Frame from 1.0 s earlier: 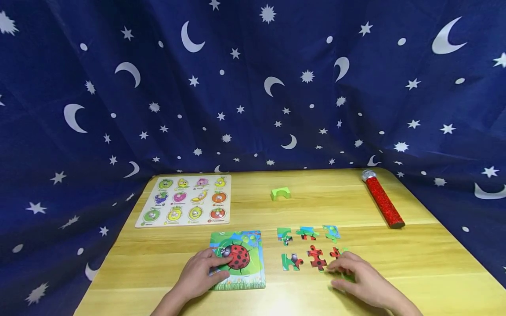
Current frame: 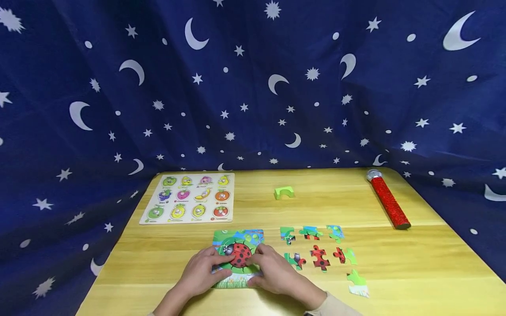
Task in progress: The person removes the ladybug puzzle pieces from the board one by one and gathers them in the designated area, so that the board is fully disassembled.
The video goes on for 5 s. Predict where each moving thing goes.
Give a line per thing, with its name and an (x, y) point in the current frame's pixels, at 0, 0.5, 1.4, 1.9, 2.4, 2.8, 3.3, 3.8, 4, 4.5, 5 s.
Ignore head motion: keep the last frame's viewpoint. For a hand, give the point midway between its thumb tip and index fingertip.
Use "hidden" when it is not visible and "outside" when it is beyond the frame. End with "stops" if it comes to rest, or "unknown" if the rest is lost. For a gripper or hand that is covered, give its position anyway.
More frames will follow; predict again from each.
green and white edge puzzle piece with ladybug legs: (237, 277) (237, 277) (237, 277) (235, 279) (235, 279) (236, 278) (292, 266) (333, 280) (328, 280) (327, 284) (329, 286)
left hand: (238, 269) (237, 268) (229, 266) stops
right hand: (252, 280) (251, 283) (251, 285) (251, 286) (252, 286) (253, 284) (309, 275) (353, 288) (349, 288) stops

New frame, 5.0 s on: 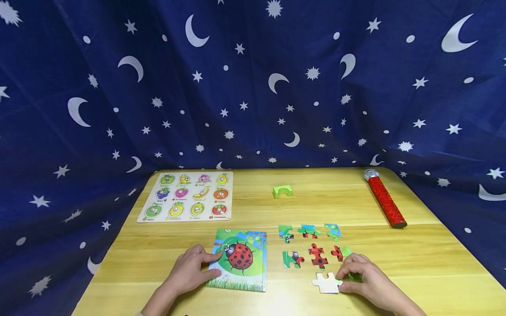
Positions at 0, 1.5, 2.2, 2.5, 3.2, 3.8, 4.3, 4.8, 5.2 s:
left hand: (226, 267) (226, 268) (226, 268) (226, 268) (226, 268) (222, 274) stops
right hand: (346, 288) (338, 287) (253, 277) (233, 275) (232, 277) stops

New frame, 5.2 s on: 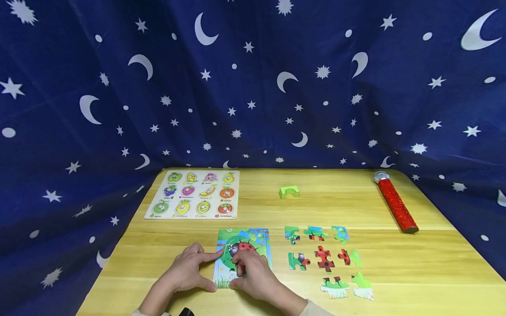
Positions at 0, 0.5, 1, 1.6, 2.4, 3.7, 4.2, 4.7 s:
green and white corner puzzle piece with grass: (225, 276) (259, 248) (330, 270) (308, 283) (302, 284) (300, 293) (300, 294) hidden
right hand: (235, 280) (270, 259) (342, 280) (319, 293) (313, 293) (311, 302) (311, 302) unknown

